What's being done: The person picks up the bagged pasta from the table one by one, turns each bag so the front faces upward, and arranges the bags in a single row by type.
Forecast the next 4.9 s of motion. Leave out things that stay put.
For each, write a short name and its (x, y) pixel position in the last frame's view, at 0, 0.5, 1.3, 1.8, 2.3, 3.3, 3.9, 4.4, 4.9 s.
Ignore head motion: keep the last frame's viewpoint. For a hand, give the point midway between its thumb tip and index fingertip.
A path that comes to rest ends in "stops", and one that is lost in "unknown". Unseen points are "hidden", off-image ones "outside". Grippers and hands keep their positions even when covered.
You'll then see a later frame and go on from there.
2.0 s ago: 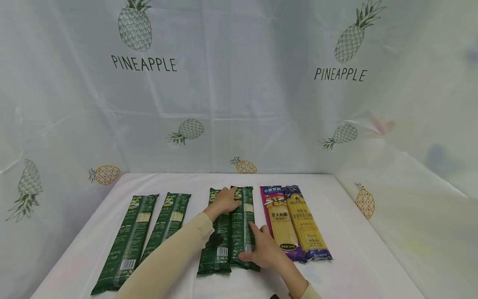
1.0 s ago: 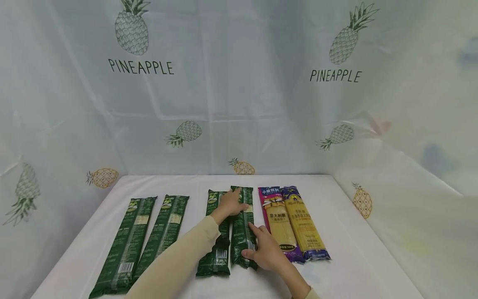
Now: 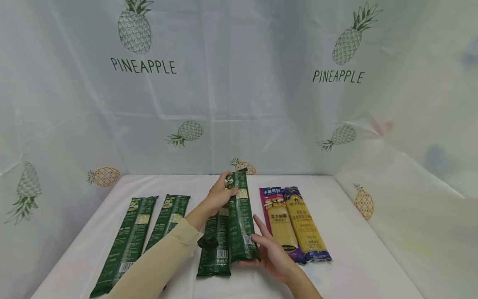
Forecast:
left hand: (235, 181) (237, 183) (244, 183) (240, 183) (239, 183) (245, 182) (242, 186) stops

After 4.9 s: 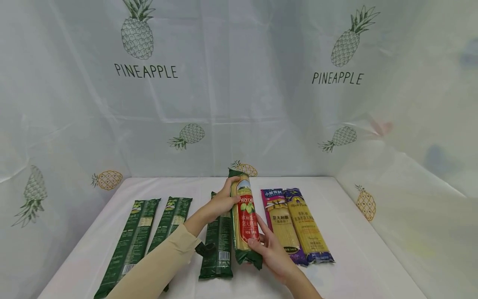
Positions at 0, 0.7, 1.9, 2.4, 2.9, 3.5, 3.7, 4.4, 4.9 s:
green Olivoila spaghetti bag: (246, 218) (246, 218) (255, 226) stops
left hand: (241, 188) (242, 187) (250, 197) (253, 199) (254, 202) (252, 203) stops
right hand: (253, 227) (251, 229) (262, 236) (263, 235) (264, 238) (265, 238) (265, 239) stops

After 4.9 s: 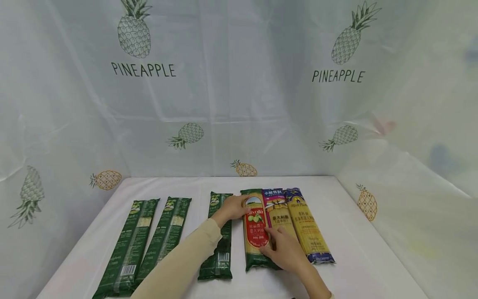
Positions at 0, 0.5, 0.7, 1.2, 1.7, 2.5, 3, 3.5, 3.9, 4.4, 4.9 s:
green Olivoila spaghetti bag: (219, 234) (219, 234) (219, 234) (219, 234) (219, 234) (218, 235) (218, 234) (218, 233) (220, 226) (226, 222) (228, 221)
left hand: (251, 204) (245, 202) (242, 201) (218, 194) (214, 199) (219, 205) (220, 205) (218, 203) (218, 191) (222, 187) (227, 188)
right hand: (263, 243) (260, 240) (253, 242) (236, 245) (228, 245) (221, 250) (221, 249) (221, 248) (225, 238) (235, 230) (236, 230)

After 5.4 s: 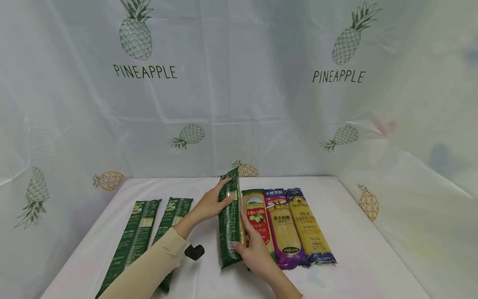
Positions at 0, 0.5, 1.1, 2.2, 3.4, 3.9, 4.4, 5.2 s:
left hand: (234, 189) (230, 190) (227, 188) (234, 193) (226, 192) (227, 193) (231, 193) (226, 196)

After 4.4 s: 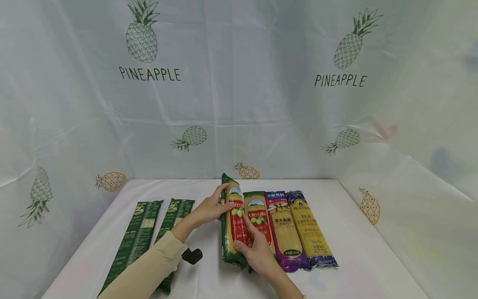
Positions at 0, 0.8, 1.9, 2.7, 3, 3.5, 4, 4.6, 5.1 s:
green Olivoila spaghetti bag: (234, 220) (229, 221) (230, 223) (225, 227) (226, 230) (231, 231) stops
left hand: (233, 195) (228, 197) (229, 194) (226, 197) (226, 202) (231, 204) (233, 205) stops
right hand: (238, 229) (238, 227) (237, 229) (231, 233) (232, 237) (237, 237) stops

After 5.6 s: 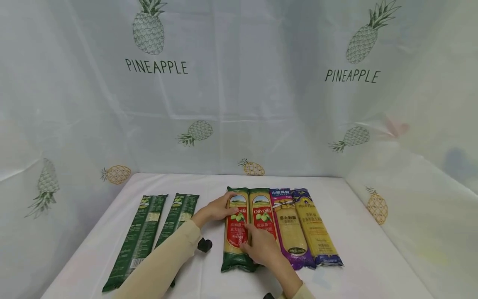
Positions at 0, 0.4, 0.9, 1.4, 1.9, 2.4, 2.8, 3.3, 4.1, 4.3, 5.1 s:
green Olivoila spaghetti bag: (173, 233) (173, 233) (173, 233) (173, 233) (173, 233) (173, 233) (173, 233) (172, 238) (174, 236) (176, 235) (218, 225)
left hand: (238, 204) (239, 204) (238, 203) (228, 206) (205, 196) (177, 199) (174, 204) (177, 209) (180, 208) (181, 206) (218, 191)
right hand: (242, 239) (243, 239) (242, 239) (243, 238) (225, 240) (197, 244) (181, 247) (170, 250) (174, 250) (178, 249) (224, 238)

